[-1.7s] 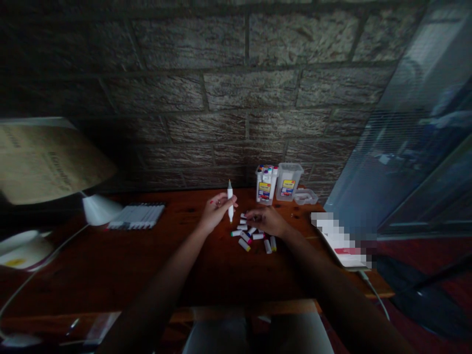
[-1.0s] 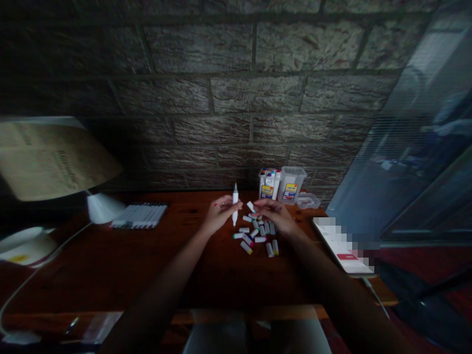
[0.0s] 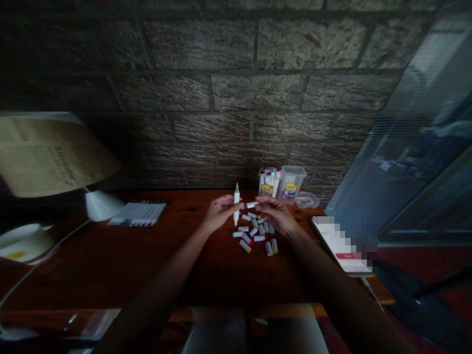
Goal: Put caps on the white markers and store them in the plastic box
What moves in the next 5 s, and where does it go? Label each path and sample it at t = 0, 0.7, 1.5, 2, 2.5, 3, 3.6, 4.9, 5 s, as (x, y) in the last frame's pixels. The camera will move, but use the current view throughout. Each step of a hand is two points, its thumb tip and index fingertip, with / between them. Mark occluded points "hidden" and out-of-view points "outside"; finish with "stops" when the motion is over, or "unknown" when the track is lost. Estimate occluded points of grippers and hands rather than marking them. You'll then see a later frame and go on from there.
white marker cap with yellow end: (251, 205) (251, 202) (249, 206) (246, 216) hidden hidden hidden (253, 209) (252, 209)
left hand: (243, 205)/(242, 201) (240, 200)/(240, 198) (243, 204)/(242, 199) (236, 196)/(235, 193) (237, 196)/(235, 193) (237, 199)/(237, 193) (238, 197)/(237, 193) (242, 201)/(239, 199) (242, 200)/(239, 199)
right hand: (257, 207)/(257, 199) (259, 203)/(256, 197) (254, 210)/(253, 202) (249, 218)/(248, 215) (249, 225)/(247, 224) (264, 210)/(258, 207) (261, 215)/(257, 214) (258, 211)/(253, 202) (257, 209)/(250, 202)

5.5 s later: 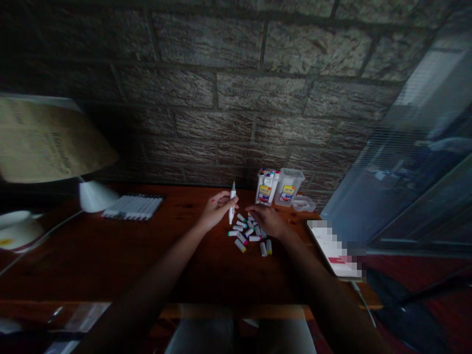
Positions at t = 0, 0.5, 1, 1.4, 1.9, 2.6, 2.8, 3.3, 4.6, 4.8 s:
white dual-tip marker: (232, 203) (235, 208) (238, 208) (239, 208) (240, 207) (240, 208) (241, 208) (225, 194) stops
white marker cap with yellow end: (249, 213) (252, 203) (256, 201) (259, 201) (257, 202) (253, 203) (253, 204) (255, 204) (245, 208) (244, 208)
left hand: (239, 199)/(236, 199) (244, 209)/(239, 205) (244, 213)/(242, 209) (244, 213)/(244, 209) (244, 213)/(243, 208) (245, 214)/(245, 210) (246, 214)/(246, 210) (226, 189)/(229, 188) (225, 191)/(227, 186) (229, 192)/(230, 186)
right hand: (251, 212)/(243, 211) (252, 205)/(249, 201) (254, 206)/(255, 197) (256, 206)/(257, 198) (254, 208)/(255, 200) (251, 211)/(250, 205) (250, 212)/(249, 206) (251, 209)/(250, 201) (246, 215)/(244, 207) (246, 214)/(244, 208)

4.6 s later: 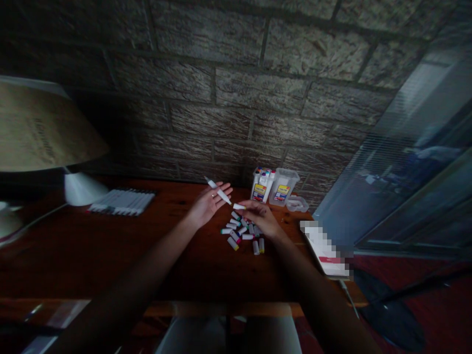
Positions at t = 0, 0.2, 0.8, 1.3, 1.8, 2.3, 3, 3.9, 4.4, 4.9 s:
white dual-tip marker: (219, 192) (222, 193) (226, 194) (227, 193) (235, 206) (236, 207) (237, 200) (230, 195) (226, 193) (220, 193)
white marker cap with yellow end: (239, 206) (238, 207) (239, 207) (238, 207) (248, 209) (249, 210) (254, 207) (244, 207) stops
left hand: (220, 189)/(222, 184) (223, 190)/(225, 184) (228, 195)/(230, 187) (232, 200)/(234, 192) (240, 212)/(244, 204) (240, 214)/(243, 207) (232, 198)/(234, 195) (228, 193)/(229, 190) (222, 187)/(222, 187) (218, 183)/(215, 187)
right hand: (240, 214)/(238, 206) (239, 213)/(238, 207) (242, 207)/(237, 212) (238, 215)/(235, 212) (240, 215)/(237, 205) (240, 216)/(238, 208) (242, 209)/(242, 202) (246, 204)/(242, 203) (242, 208)/(240, 206) (242, 209)/(241, 204)

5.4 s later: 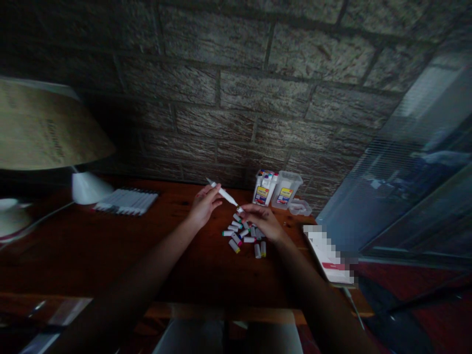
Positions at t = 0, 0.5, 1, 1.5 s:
white dual-tip marker: (223, 193) (230, 198) (232, 199) (242, 202)
white marker cap with yellow end: (240, 209) (240, 211) (245, 212) (251, 211)
left hand: (222, 187)/(220, 188) (229, 195)/(231, 192) (231, 197)/(233, 192) (240, 209)/(244, 203)
right hand: (242, 218)/(240, 211) (243, 216)/(240, 211) (245, 211)/(239, 210) (249, 206)/(244, 209)

